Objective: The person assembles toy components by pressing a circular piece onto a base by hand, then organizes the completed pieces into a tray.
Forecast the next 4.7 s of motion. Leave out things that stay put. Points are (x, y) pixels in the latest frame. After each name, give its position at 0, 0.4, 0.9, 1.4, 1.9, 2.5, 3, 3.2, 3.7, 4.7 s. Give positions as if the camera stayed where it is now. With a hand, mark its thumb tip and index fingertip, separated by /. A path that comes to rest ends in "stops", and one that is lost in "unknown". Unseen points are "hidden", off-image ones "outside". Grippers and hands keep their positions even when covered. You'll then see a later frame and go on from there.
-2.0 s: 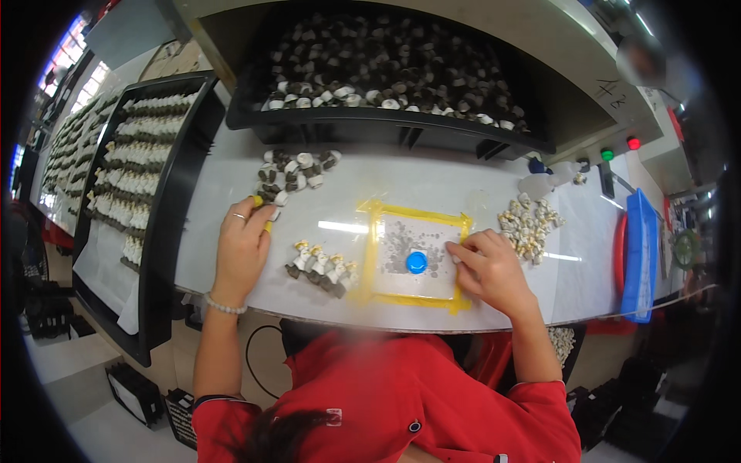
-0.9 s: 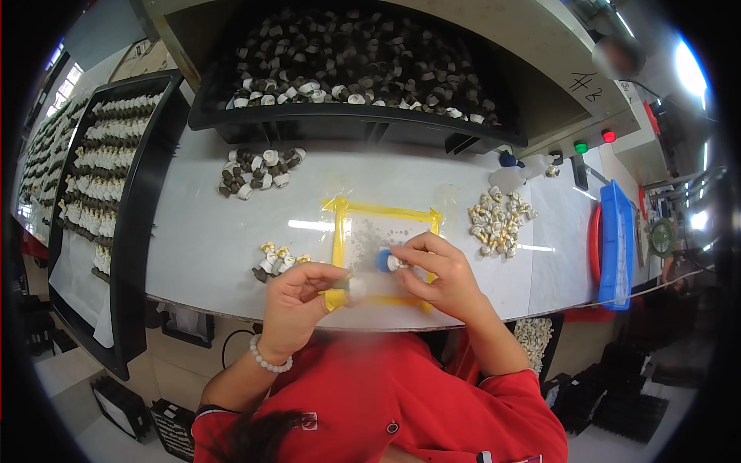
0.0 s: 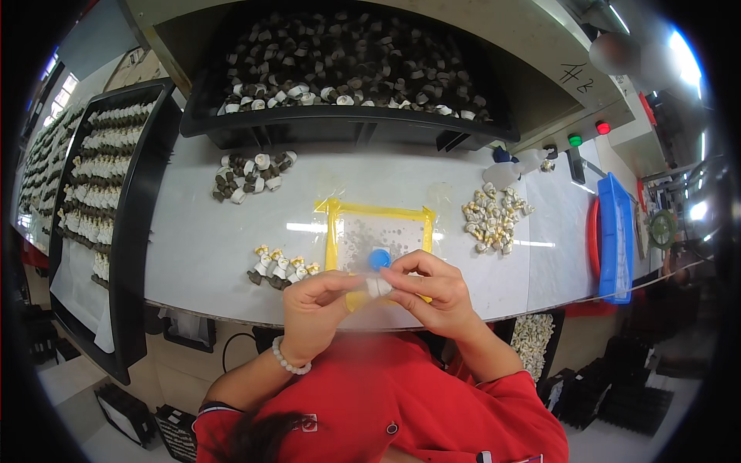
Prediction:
row of assembled toy figures: (280, 267) (280, 267) (280, 267) (265, 273) (257, 262) (259, 260) (263, 260) (261, 261) (267, 266) (269, 262)
brown and white toy base: (369, 287) (334, 275) (242, 267) hidden hidden hidden hidden hidden hidden hidden
round white and gold toy top: (383, 285) (353, 275) (248, 251) (251, 248) (255, 239) (257, 240) (259, 241) (259, 241) (264, 241) (270, 240)
left hand: (359, 296)/(361, 279) (319, 289)/(321, 273) (240, 281)/(235, 261) (261, 286)/(253, 259) (257, 275)/(253, 249) (260, 276)/(260, 255) (266, 280)/(264, 259) (275, 287)/(266, 258) stops
right hand: (388, 298)/(378, 275) (393, 291)/(381, 270) (473, 256)/(471, 242) (327, 293)/(309, 269) (321, 293)/(298, 274) (316, 297)/(296, 278) (310, 296)/(298, 280) (314, 294)/(297, 278) (325, 297)/(298, 279) (322, 296)/(298, 279)

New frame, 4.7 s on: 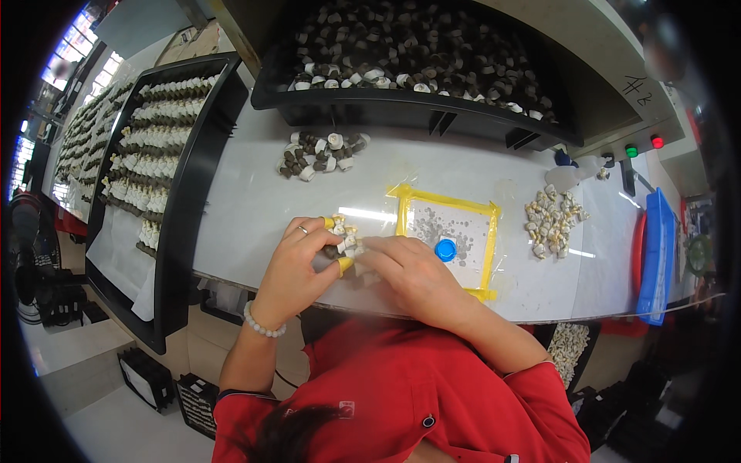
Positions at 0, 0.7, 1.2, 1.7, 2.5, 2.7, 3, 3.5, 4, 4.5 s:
row of assembled toy figures: (347, 242) (349, 249) (367, 258) (335, 255) (117, 235) (116, 234) (115, 231) (126, 225) stops
round white and gold toy top: (338, 221) (335, 222) (352, 222) (318, 212) hidden hidden hidden hidden hidden hidden
left hand: (337, 264)/(337, 241) (357, 288)/(344, 237) (375, 283)/(366, 244) (345, 287)/(325, 238) (140, 240)/(125, 227) (140, 238)/(126, 224) (141, 233)/(131, 224) (131, 233)/(121, 220) (323, 200)/(304, 154) (362, 188)/(347, 147)
right hand: (386, 281)/(365, 262) (378, 281)/(372, 266) (397, 290)/(394, 276) (480, 277)/(483, 269) (503, 257)/(505, 246) (503, 253)/(504, 241) (503, 251)/(504, 239) (509, 251)/(509, 241) (522, 256)/(525, 246) (552, 265)/(555, 255)

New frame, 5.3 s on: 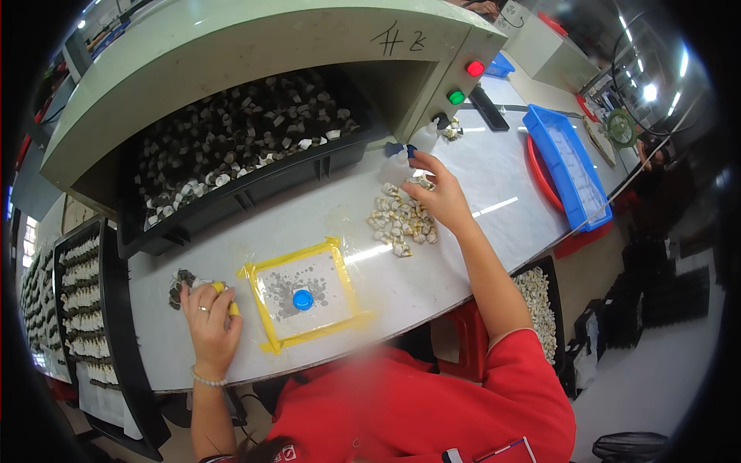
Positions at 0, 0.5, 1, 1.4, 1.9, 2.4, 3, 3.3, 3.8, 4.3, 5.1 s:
translucent glue bottle: (396, 169) (408, 192) (346, 295) (343, 294) (348, 289) (462, 179) (451, 159) stops
brown and white toy base: hidden (250, 319) (258, 323) (261, 323) (258, 325) (254, 328) (252, 329) (254, 329) (254, 330) (275, 326) (269, 331)
round white and gold toy top: hidden hidden hidden hidden hidden hidden hidden hidden (422, 244) (384, 269) (351, 286)
left hand: (228, 313)/(227, 294) (237, 327)/(237, 308) (246, 331)/(247, 315) (249, 333)/(249, 315) (247, 333)/(247, 317) (244, 331)/(239, 318) (247, 335)/(239, 318) (252, 336)/(243, 317) (254, 339)/(243, 319) (280, 339)/(267, 316) (260, 335)/(267, 318)
right hand: (407, 184)/(416, 159) (402, 195)/(400, 175) (349, 311)/(350, 288) (351, 307)/(356, 288) (354, 303)/(355, 281) (463, 175)/(463, 165) (461, 177)/(467, 166) (411, 194)/(410, 181) (423, 250)/(423, 237) (385, 279)/(377, 266) (347, 295)/(332, 282)

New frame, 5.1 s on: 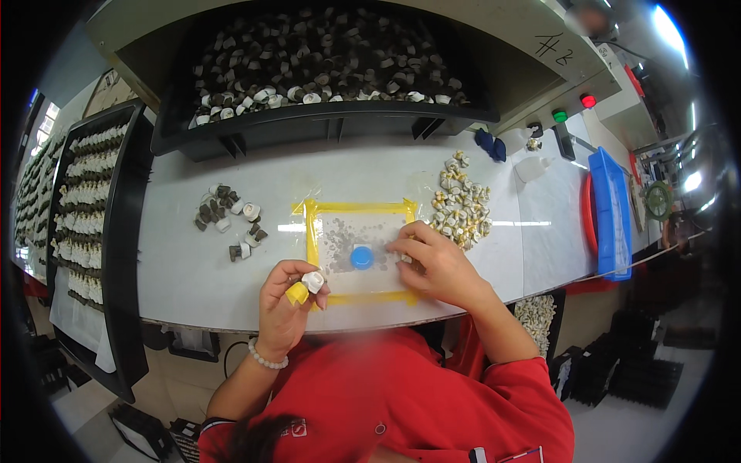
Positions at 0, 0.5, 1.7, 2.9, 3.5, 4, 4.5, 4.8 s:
brown and white toy base: (310, 282) (313, 274) (326, 281) (313, 298) (269, 295) stops
round white and gold toy top: (405, 257) (397, 258) (361, 258) (331, 288) (273, 279) stops
brown and white toy base: (240, 251) (240, 251) (240, 251) (240, 251) (243, 252) (230, 245) (307, 298) (344, 295)
round white and gold toy top: hidden hidden hidden hidden (441, 247) (416, 253) (387, 256) (368, 258)
left hand: (301, 285)/(313, 268) (309, 281)/(313, 259) (329, 293)/(326, 268) (313, 313)/(313, 295) (237, 270)/(235, 244) (225, 264)/(230, 237) (305, 308)/(308, 284) (341, 304)/(342, 282)
right hand: (402, 265)/(392, 248) (406, 268)/(402, 253) (379, 265)/(372, 251) (389, 286)/(385, 271) (451, 256)/(453, 244) (422, 259)/(418, 245) (378, 263)/(368, 251) (378, 264)/(369, 251)

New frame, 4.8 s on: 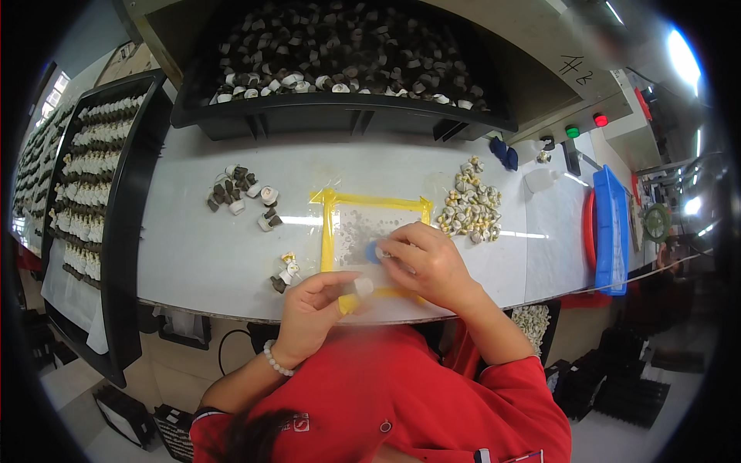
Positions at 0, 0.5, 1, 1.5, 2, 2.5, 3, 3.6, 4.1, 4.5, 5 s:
brown and white toy base: (358, 287) (361, 286) (365, 292) (261, 266) (273, 272) (287, 278) stops
round white and gold toy top: (382, 252) (380, 278) (381, 286) (275, 251) (279, 256) (294, 258) stops
brown and white toy base: (269, 221) (269, 221) (269, 221) (269, 221) (269, 221) (269, 221) (263, 230) (318, 271) (341, 275) (356, 276) (362, 276)
round white and gold toy top: hidden hidden hidden hidden (437, 235) (427, 249) (419, 259) (400, 254) (383, 250) (381, 269) (376, 275)
left hand: (352, 297)/(354, 275) (352, 295)/(352, 274) (351, 301)/(356, 285) (257, 284)/(254, 264) (291, 297)/(282, 268) (272, 251)/(260, 220) (269, 246)/(273, 223) (313, 279)/(309, 255) (332, 283)/(333, 258) (341, 286)/(342, 263) (351, 287)/(353, 268)
right hand: (392, 259)/(384, 245) (390, 286)/(378, 265) (388, 294)/(375, 279) (464, 236)/(470, 227) (444, 245)/(445, 238) (437, 259)/(433, 247) (426, 266)/(424, 254) (389, 261)/(380, 247) (389, 259)/(384, 241) (387, 279)/(376, 253) (383, 283)/(370, 262)

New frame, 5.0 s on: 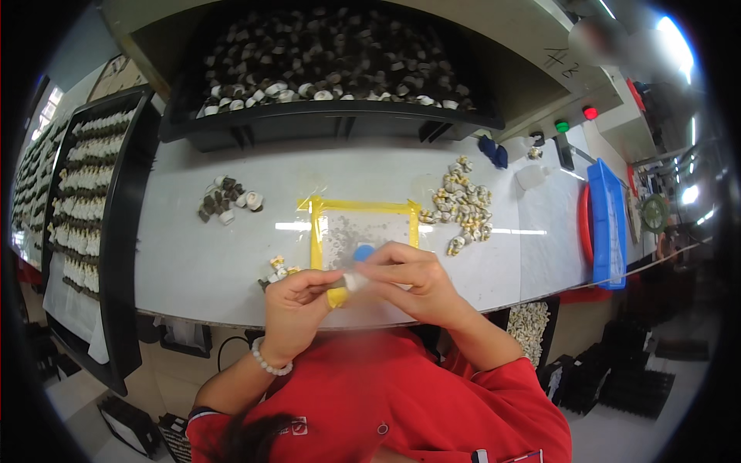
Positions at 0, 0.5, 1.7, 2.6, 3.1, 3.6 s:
brown and white toy base: (348, 281) (238, 270) (265, 277) stops
round white and gold toy top: (364, 279) (250, 256) (269, 258) (279, 260) stops
brown and white toy base: (254, 200) (254, 200) (254, 200) (254, 200) (270, 210) (266, 203)
round white and gold toy top: hidden (460, 242) (417, 252) (417, 248) (392, 254) hidden
left hand: (339, 292)/(340, 274) (238, 285)/(234, 265) (254, 298)/(258, 274) (265, 266)/(246, 234) (264, 224)/(268, 202) (266, 217)/(264, 203)
right hand: (371, 287)/(357, 267) (457, 248)/(462, 237) (420, 263)/(416, 244) (423, 257)/(420, 240) (400, 262)/(394, 244) (380, 263)/(369, 250)

